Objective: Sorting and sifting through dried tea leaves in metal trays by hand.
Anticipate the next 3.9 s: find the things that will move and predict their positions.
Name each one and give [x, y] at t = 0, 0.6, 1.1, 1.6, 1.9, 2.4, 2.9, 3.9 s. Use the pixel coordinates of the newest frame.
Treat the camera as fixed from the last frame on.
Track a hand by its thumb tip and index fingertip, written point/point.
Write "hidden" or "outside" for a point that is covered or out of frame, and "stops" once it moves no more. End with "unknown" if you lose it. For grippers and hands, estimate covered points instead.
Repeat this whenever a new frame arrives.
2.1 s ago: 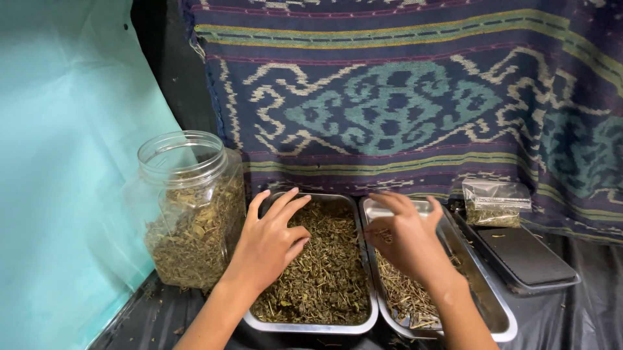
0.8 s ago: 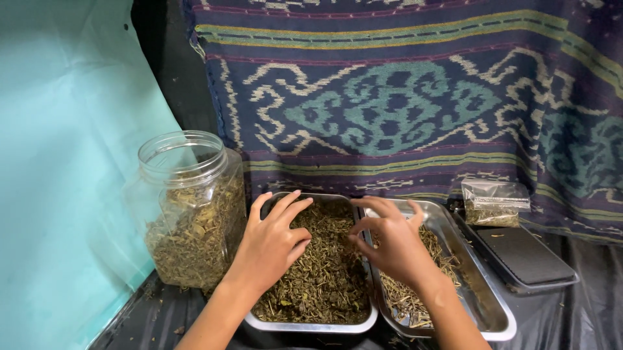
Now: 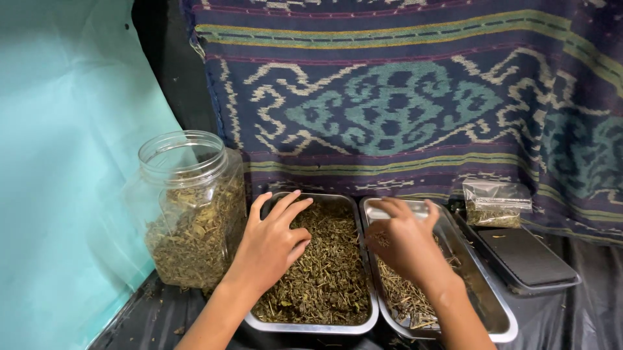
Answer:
small dried tea leaf: hidden hidden [328, 251] [329, 250] [290, 213] [196, 126] hidden hidden
left hand: [308, 243]/[308, 242] [307, 242]/[306, 240] [324, 258]/[323, 245] [326, 256]/[325, 247] [321, 242]/[320, 238] [188, 129]/[186, 136] [263, 168]/[257, 165] [307, 227]/[306, 225]
right hand: [365, 247]/[361, 242] [327, 282]/[323, 278] [330, 258]/[330, 254] [330, 254]/[330, 252] [337, 250]/[334, 244] [337, 252]/[335, 245] [326, 268]/[326, 257] [313, 315]/[304, 308]

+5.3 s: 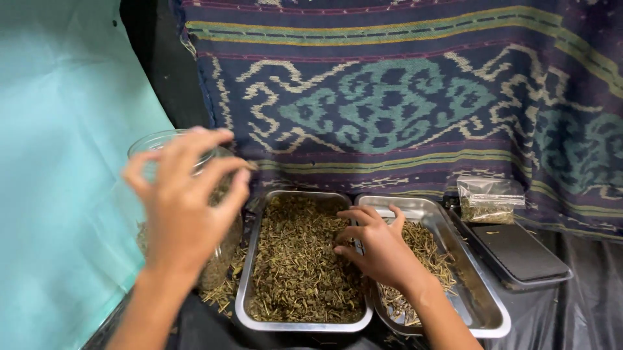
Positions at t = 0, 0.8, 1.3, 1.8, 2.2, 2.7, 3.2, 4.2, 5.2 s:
left hand: [244, 167]/[242, 170] [286, 196]/[285, 190] [302, 244]/[302, 243] [314, 261]/[308, 254] [314, 256]/[314, 253] [324, 255]/[326, 250] [297, 241]/[301, 237] [301, 245]/[303, 243] [302, 245]/[304, 244]
right hand: [335, 253]/[338, 248] [338, 253]/[339, 246] [327, 263]/[316, 248] [326, 257]/[326, 253] [375, 235]/[372, 232] [324, 261]/[320, 249] [365, 236]/[359, 229] [335, 266]/[335, 262] [332, 267]/[336, 259]

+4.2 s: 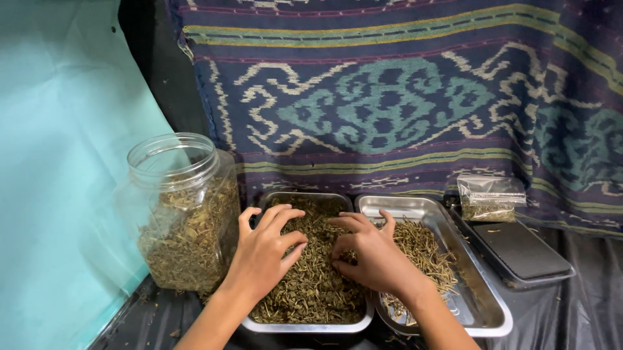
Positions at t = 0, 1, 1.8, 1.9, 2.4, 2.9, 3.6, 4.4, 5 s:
right hand: [335, 268]/[335, 264] [332, 268]/[336, 261] [327, 267]/[327, 261] [324, 273]/[321, 263] [343, 251]/[341, 247] [362, 245]/[358, 239] [341, 252]/[341, 251] [339, 250]/[339, 250] [382, 246]/[375, 239]

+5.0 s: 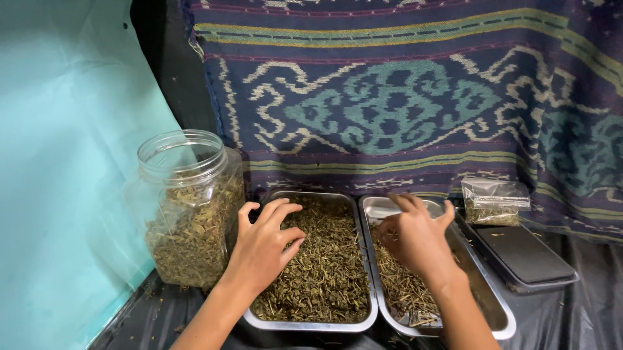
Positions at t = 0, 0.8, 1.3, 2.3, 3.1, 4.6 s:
left hand: [300, 241]/[301, 239] [301, 243]/[302, 241] [302, 245]/[302, 242] [302, 244]/[302, 242] [301, 244]/[302, 241] [315, 255]/[316, 242]
right hand: [386, 246]/[379, 239] [345, 250]/[341, 251] [341, 251]/[342, 250] [333, 255]/[327, 246] [341, 246]/[338, 241] [331, 261]/[332, 253]

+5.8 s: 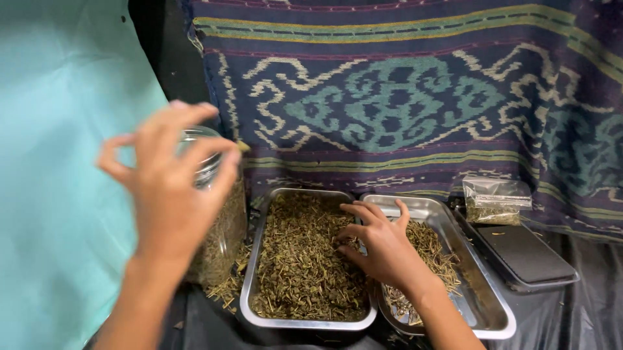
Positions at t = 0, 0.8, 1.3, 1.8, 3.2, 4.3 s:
left hand: [237, 145]/[231, 154] [306, 218]/[308, 211] [303, 244]/[301, 245] [315, 243]/[310, 235] [277, 167]/[274, 155] [326, 247]/[326, 244]
right hand: [338, 251]/[339, 242] [359, 243]/[357, 235] [348, 264]/[343, 256] [343, 259]/[343, 255] [349, 259]/[347, 256] [341, 253]/[342, 252]

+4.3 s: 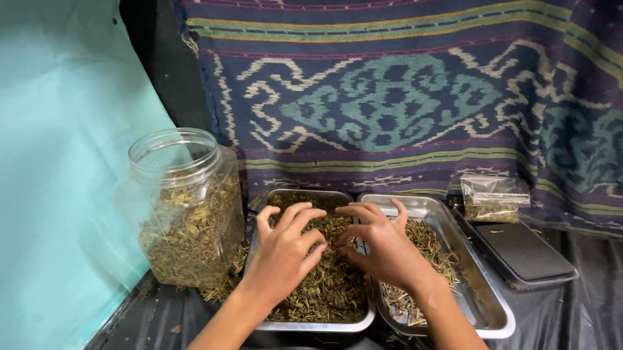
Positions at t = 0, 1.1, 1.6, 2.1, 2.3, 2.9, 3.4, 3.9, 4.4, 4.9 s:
small dried tea leaf: hidden hidden hidden [335, 252] [334, 252] [196, 126] hidden hidden hidden hidden
left hand: [323, 247]/[323, 244] [286, 173]/[285, 169] [324, 252]/[323, 249] [334, 257]/[326, 250] [332, 256]/[328, 251] [180, 122]/[176, 138] [278, 174]/[278, 177] [281, 240]/[309, 232] [310, 242]/[312, 243] [313, 247]/[313, 244]
right hand: [338, 253]/[339, 252] [346, 269]/[343, 265] [343, 265]/[341, 263] [336, 261]/[337, 256] [336, 259]/[336, 256] [338, 252]/[341, 248] [338, 252]/[342, 251] [337, 256]/[339, 252] [337, 257]/[339, 253] [332, 255]/[323, 246]

